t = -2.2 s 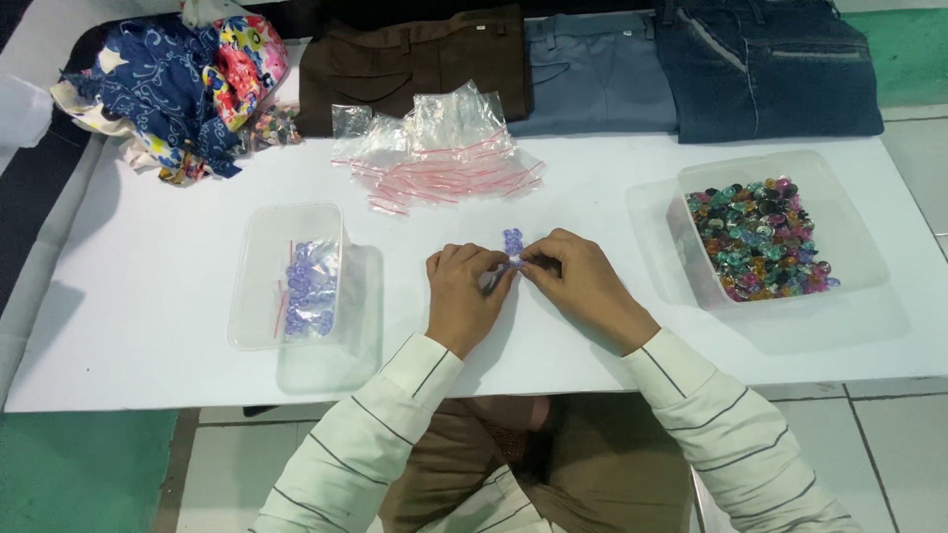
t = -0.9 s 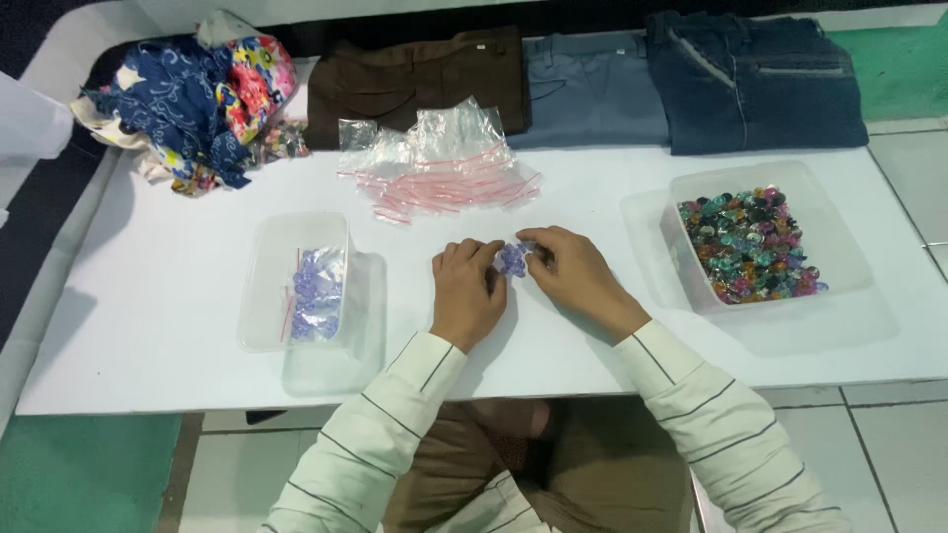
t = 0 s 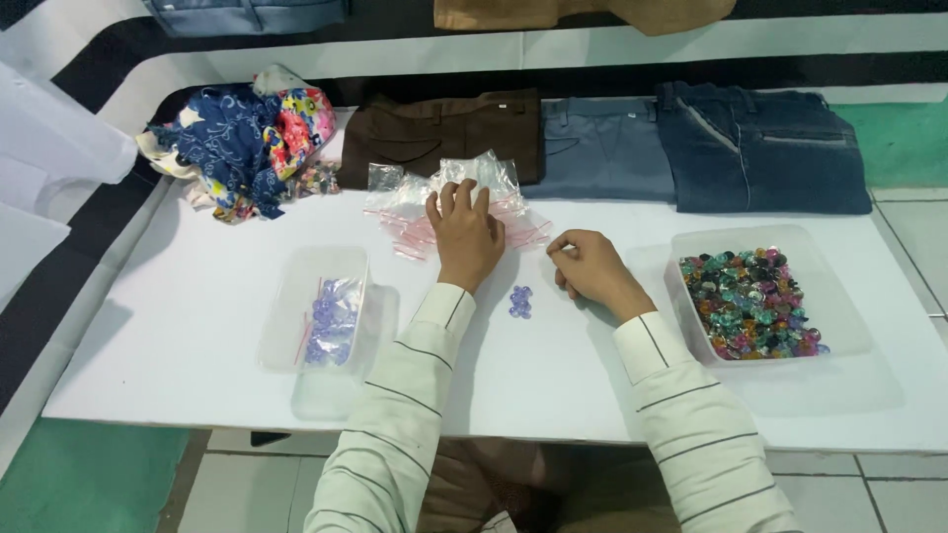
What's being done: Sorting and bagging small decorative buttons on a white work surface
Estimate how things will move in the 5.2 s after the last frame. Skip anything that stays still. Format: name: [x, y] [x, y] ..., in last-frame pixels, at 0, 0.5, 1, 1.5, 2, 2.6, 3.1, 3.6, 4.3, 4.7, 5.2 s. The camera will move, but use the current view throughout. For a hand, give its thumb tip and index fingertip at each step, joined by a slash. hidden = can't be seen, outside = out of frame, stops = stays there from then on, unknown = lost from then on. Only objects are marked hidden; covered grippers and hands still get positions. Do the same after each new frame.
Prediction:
small clear zip bag: hidden [477, 195] [547, 209] [539, 226] [548, 242] [550, 253] [542, 245] [540, 249] [496, 230] [498, 236] [508, 237]
left hand: [489, 220]/[487, 193] [485, 209]/[488, 201] [538, 231]/[544, 227] [541, 238]/[541, 235] [549, 245]/[548, 243] [545, 268]/[568, 211] [556, 258]/[553, 219] [556, 263]/[552, 220] [517, 240]/[497, 199] [518, 246]/[501, 211] [525, 249]/[507, 211]
right hand: [557, 258]/[552, 256] [564, 243]/[559, 240] [550, 224]/[549, 218] [551, 227]/[547, 228] [561, 225]/[552, 231] [557, 246]/[547, 245] [561, 235]/[553, 227] [555, 241]/[556, 229] [536, 287]/[515, 274] [531, 293]/[518, 289] [537, 253]/[530, 237]

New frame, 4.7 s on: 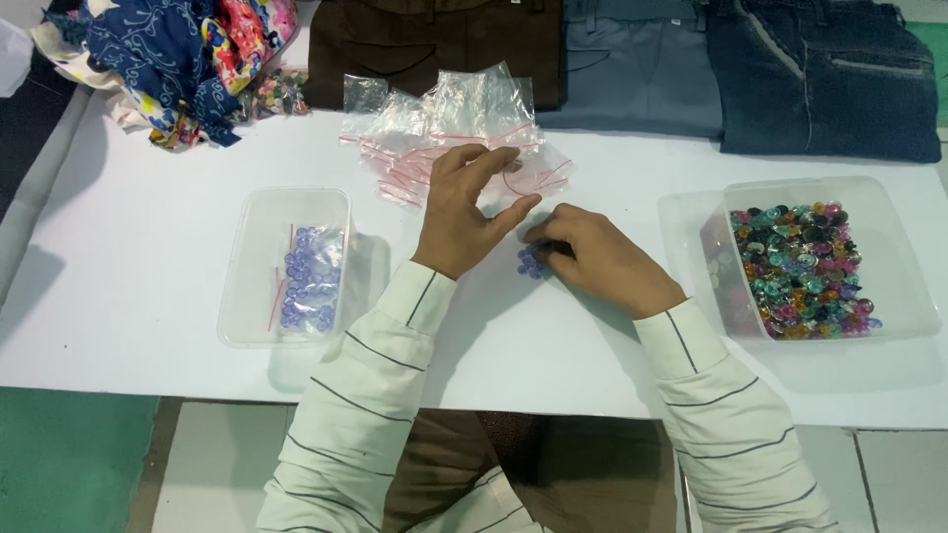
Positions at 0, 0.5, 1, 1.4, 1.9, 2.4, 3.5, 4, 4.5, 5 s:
small clear zip bag: [511, 184] [524, 185] [515, 180] [501, 176] [507, 180] [544, 205] [519, 185] [544, 204] [516, 182] [542, 199]
bunch of purple buttons: [530, 261] [527, 261] [527, 261] [528, 266] [528, 267] [532, 270] [525, 262] [534, 224] [515, 204] [530, 219]
left hand: [535, 197]/[517, 150] [545, 201]/[525, 152] [542, 190]/[518, 142] [533, 184]/[505, 137] [537, 190]/[510, 142] [571, 221]/[553, 159] [548, 199]/[523, 147] [571, 223]/[558, 164] [546, 192]/[522, 141] [566, 214]/[549, 160]
right hand: [547, 254]/[530, 248] [560, 208]/[553, 187] [575, 182]/[570, 168] [542, 257]/[512, 256] [543, 250]/[533, 243] [567, 182]/[564, 165] [548, 265]/[551, 258] [569, 183]/[572, 164] [539, 275]/[520, 265] [588, 182]/[589, 165]

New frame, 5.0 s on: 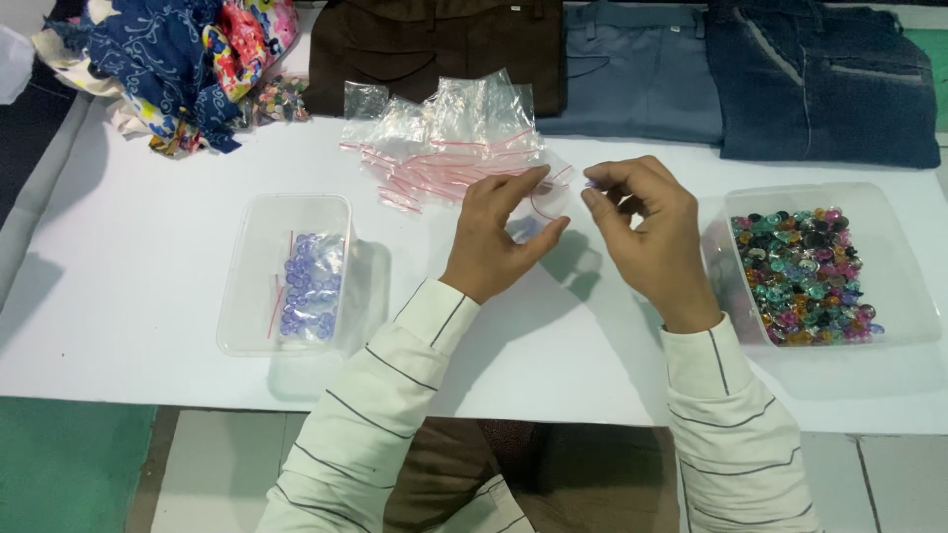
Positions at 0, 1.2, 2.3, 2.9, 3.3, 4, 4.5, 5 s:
small clear zip bag: [539, 209] [535, 234] [355, 243] [294, 233] [279, 234] [304, 258] [306, 266] [313, 278]
bunch of purple buttons: [527, 228] hidden [361, 270] [296, 265] [286, 271] [312, 267] [312, 276] [313, 282]
left hand: [564, 223]/[546, 169] [531, 231]/[533, 205] [356, 234]/[357, 227] [290, 231]/[274, 210] [292, 235]/[275, 188] [266, 240]/[259, 239] [274, 245]/[261, 238] [282, 254]/[252, 244]
right hand: [585, 192]/[587, 175] [552, 250]/[550, 245] [369, 229]/[361, 174] [308, 229]/[280, 187] [294, 218]/[270, 186] [312, 223]/[305, 218] [332, 235]/[330, 230] [321, 223]/[322, 205]

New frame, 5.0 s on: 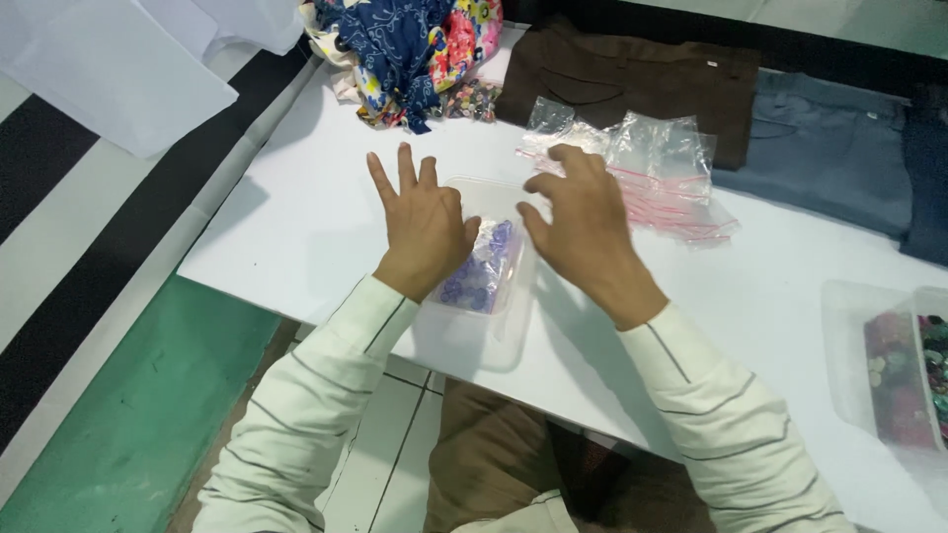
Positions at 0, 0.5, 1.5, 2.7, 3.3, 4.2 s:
left hand: [472, 225]/[449, 210] [649, 343]/[641, 317] [932, 391]/outside [937, 389]/outside [938, 387]/outside outside
right hand: [527, 207]/[533, 191] [687, 319]/[693, 286] outside outside outside outside

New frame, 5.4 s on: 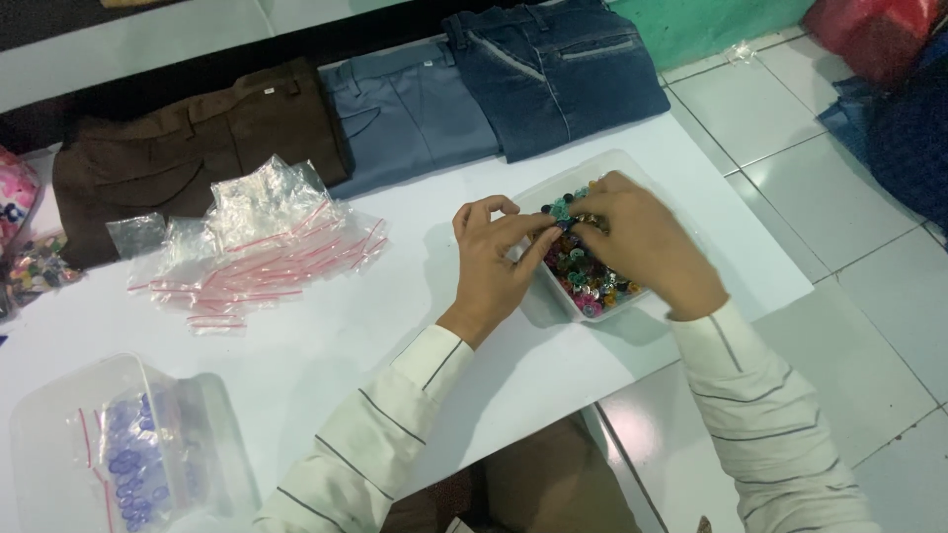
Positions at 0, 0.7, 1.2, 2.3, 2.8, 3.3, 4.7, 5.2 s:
purple button: hidden hidden [501, 227] hidden hidden [358, 288] [364, 293] [364, 293]
left hand: [558, 229]/[553, 223] [545, 224]/[542, 224] [502, 223]/[506, 227] [356, 302]/[356, 294] [356, 300]/[357, 291] [352, 297]/[352, 289] [565, 258]/[571, 253] [538, 217]/[560, 226]
right hand: [575, 228]/[566, 211] [577, 223]/[565, 210] [514, 227]/[501, 225] [377, 291]/[370, 283] [381, 289]/[371, 278] [374, 296]/[364, 285] [634, 247]/[607, 241] [589, 233]/[571, 210]

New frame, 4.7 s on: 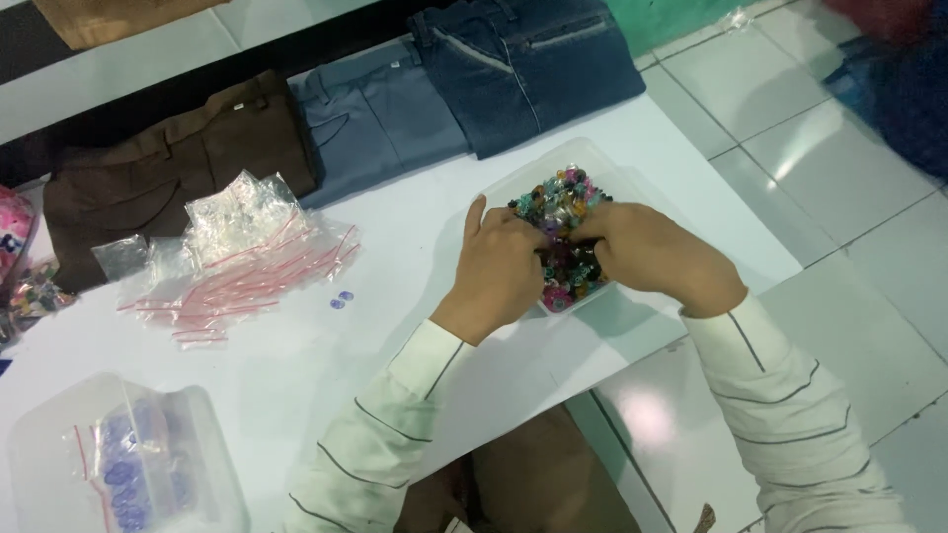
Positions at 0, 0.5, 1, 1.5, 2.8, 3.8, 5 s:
left hand: [530, 259]/[538, 253] [497, 220]/[522, 226] [480, 219]/[511, 215] [481, 222]/[510, 215] [482, 217]/[502, 213] [526, 217]/[534, 204] [522, 217]/[529, 207]
right hand: [597, 244]/[574, 239] [549, 233]/[533, 209] [543, 230]/[531, 219] [547, 223]/[535, 210] [566, 229]/[554, 221] [538, 213]/[521, 169] [554, 222]/[549, 200]

